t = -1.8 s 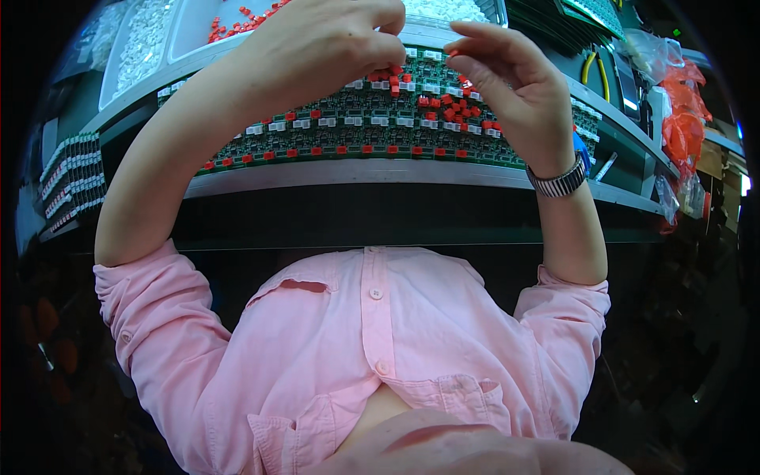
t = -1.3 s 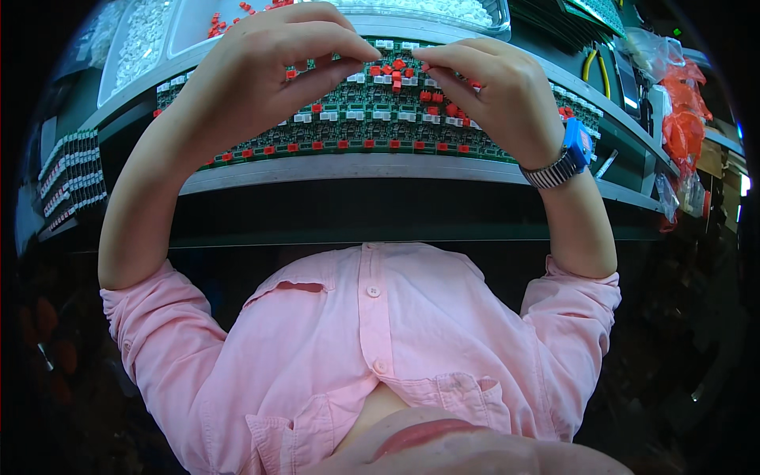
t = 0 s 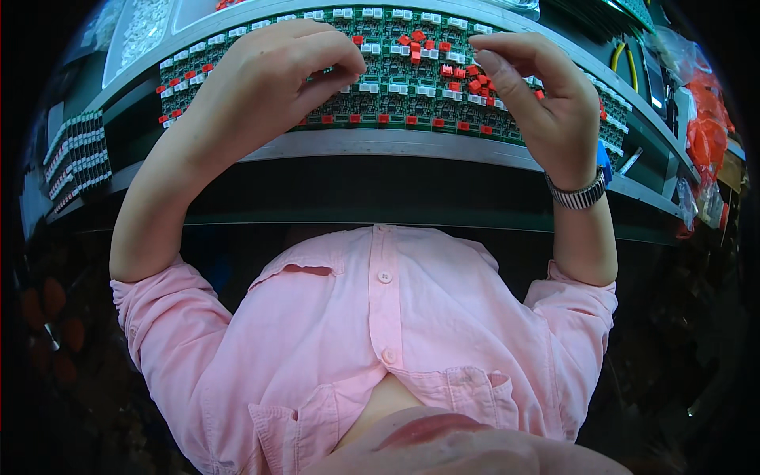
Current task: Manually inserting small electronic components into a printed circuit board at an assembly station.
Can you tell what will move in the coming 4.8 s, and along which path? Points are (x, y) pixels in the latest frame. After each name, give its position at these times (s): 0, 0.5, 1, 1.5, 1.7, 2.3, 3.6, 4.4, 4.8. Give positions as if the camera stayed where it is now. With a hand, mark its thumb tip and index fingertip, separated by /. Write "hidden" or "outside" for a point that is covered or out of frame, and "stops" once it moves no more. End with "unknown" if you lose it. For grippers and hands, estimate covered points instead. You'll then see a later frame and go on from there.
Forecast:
small red connector: hidden hidden hidden hidden (496, 92) (525, 127) (506, 133) stops
small red connector: hidden hidden hidden hidden hidden hidden hidden (512, 83) (525, 135)
left hand: (340, 79)/(352, 70) (335, 82)/(342, 78) (325, 81)/(334, 75) (324, 76)/(333, 71) (320, 78)/(332, 72) (401, 51)/(410, 44) (375, 45)/(387, 38) (410, 67)/(408, 63) (406, 56)/(399, 51)
right hand: (476, 66)/(467, 40) (490, 86)/(480, 62) (496, 97)/(488, 71) (500, 104)/(494, 78) (502, 107)/(496, 83) (528, 139)/(527, 120) (450, 54)/(453, 55) (514, 99)/(510, 80) (532, 143)/(529, 123)

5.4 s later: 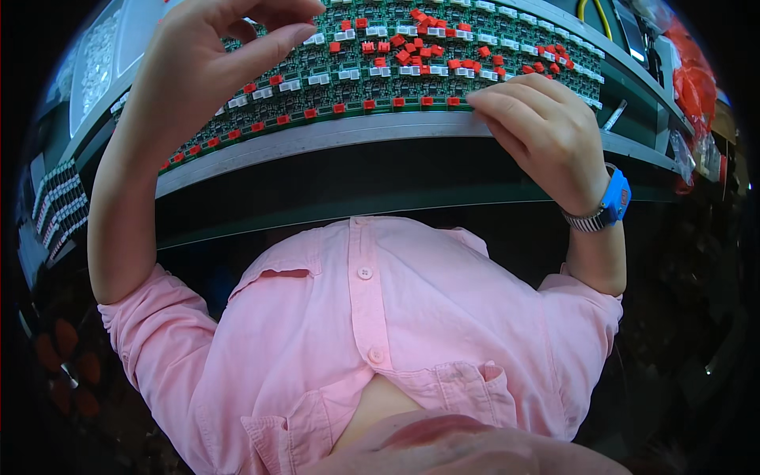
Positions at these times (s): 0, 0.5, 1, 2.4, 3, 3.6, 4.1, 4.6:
left hand: (303, 32)/(311, 17) (277, 76)/(295, 53) (322, 22)/(338, 9) (253, 72)/(272, 47) (285, 71)/(292, 58) (281, 72)/(278, 68) (340, 27)/(343, 21) (336, 49)/(335, 43)
right hand: (477, 89)/(460, 74) (355, 60)/(350, 52) (406, 28)/(387, 4) (329, 33)/(332, 36) (360, 17)/(366, 16) outside (396, 14)/outside (384, 35)/(363, 21)

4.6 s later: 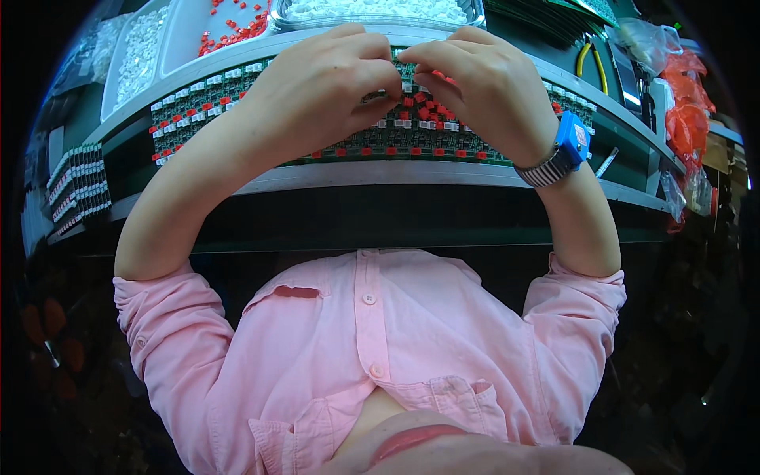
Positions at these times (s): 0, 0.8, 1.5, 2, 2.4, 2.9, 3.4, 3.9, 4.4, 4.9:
small red connector: hidden hidden (477, 107) (499, 146) (498, 147) stops
small red connector: hidden hidden hidden hidden hidden hidden hidden (507, 118) (506, 145) (505, 151)
left hand: (379, 92)/(380, 87) (335, 105)/(358, 98) (388, 80)/(392, 77) (397, 93)/(404, 89) (373, 94)/(397, 81) (370, 103)/(379, 95) (366, 101)/(373, 93) (375, 93)/(381, 87) (388, 90)/(402, 85) (406, 72)/(424, 58)
right hand: (418, 84)/(403, 71) (411, 97)/(401, 87) (486, 124)/(481, 107) (506, 149)/(498, 129) (477, 132)/(469, 121) (417, 110)/(418, 102) (498, 116)/(493, 89) (516, 125)/(508, 104) (512, 153)/(511, 131) (497, 112)/(498, 100)

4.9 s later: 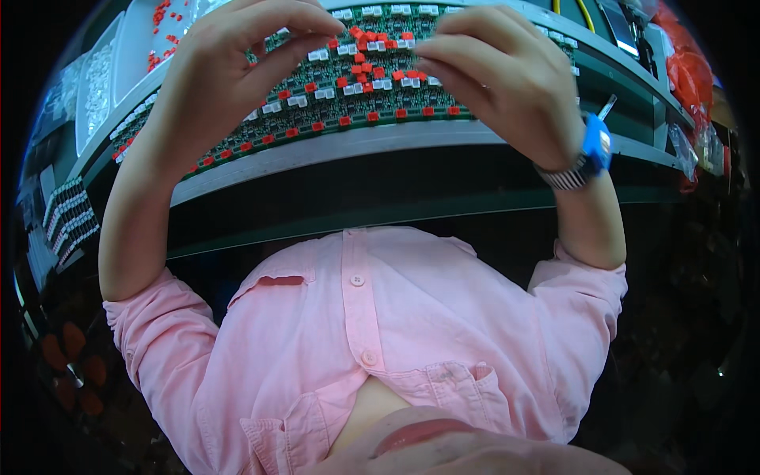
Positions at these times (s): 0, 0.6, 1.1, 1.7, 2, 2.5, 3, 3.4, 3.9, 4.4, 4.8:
left hand: (319, 49)/(333, 29) (163, 36)/(172, 22) (339, 47)/(330, 43) (196, 45)/(196, 42) (355, 41)/(367, 32) (376, 42)/(383, 33) (180, 17)/(180, 12) (323, 43)/(332, 33) (323, 34)/(320, 26) (329, 53)/(336, 44) (347, 61)/(349, 55)
right hand: (450, 72)/(446, 57) (416, 32)/(415, 15) (443, 41)/(439, 22) (461, 39)/(448, 26) (468, 39)/(455, 22) (470, 43)/(455, 25) (418, 56)/(407, 45) (423, 46)/(423, 38) (465, 37)/(451, 13) (446, 31)/(429, 3) (453, 29)/(433, 11)

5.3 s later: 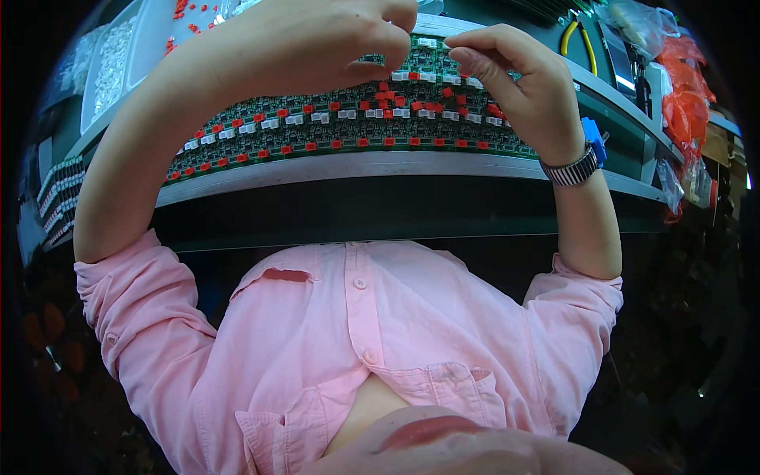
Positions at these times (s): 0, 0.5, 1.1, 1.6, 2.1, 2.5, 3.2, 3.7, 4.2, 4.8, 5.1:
small red connector: hidden hidden hidden hidden hidden hidden hidden hidden hidden (502, 123) (521, 144)
left hand: (377, 78)/(378, 73) (380, 58)/(388, 51) (363, 57)/(386, 45) (363, 50)/(385, 44) (380, 63)/(389, 59) (370, 69)/(378, 68) (351, 84)/(357, 74) (330, 72)/(351, 62) (224, 45)/(234, 29) (328, 99)/(343, 93) (311, 93)/(327, 90)
right hand: (460, 62)/(444, 42) (452, 66)/(439, 45) (446, 71)/(431, 51) (434, 76)/(427, 64) (452, 72)/(443, 54) (486, 92)/(475, 65) (498, 145)/(492, 124) (485, 135)/(479, 114) (366, 99)/(364, 95) (502, 141)/(503, 121) (517, 154)/(521, 137)

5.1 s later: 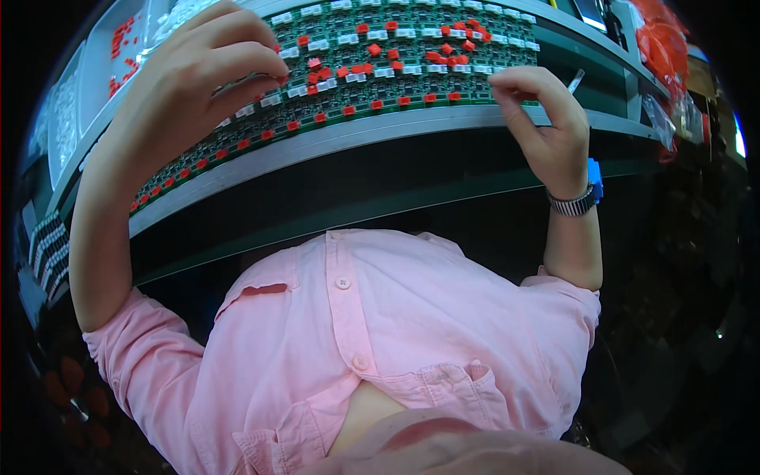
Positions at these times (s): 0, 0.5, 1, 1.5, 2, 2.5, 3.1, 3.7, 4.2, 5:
small red connector: (492, 85) (477, 95) hidden hidden hidden (495, 93) stops
left hand: (253, 79)/(268, 71) (246, 82)/(261, 69) (255, 88)/(272, 74) (272, 83)/(279, 71) (294, 72)/(297, 64) (294, 66)/(312, 57) (281, 69)/(295, 50) (322, 33)/(337, 27) (333, 39)/(337, 33) (347, 74)/(347, 62)
right hand: (490, 98)/(490, 77) (483, 104)/(478, 88) (372, 84)/(356, 69) (354, 62)/(341, 47) (461, 86)/(456, 61) (499, 99)/(494, 77) (397, 78)/(381, 62) (432, 46)/(419, 20) (448, 38)/(433, 10) (435, 20)/(428, 6)

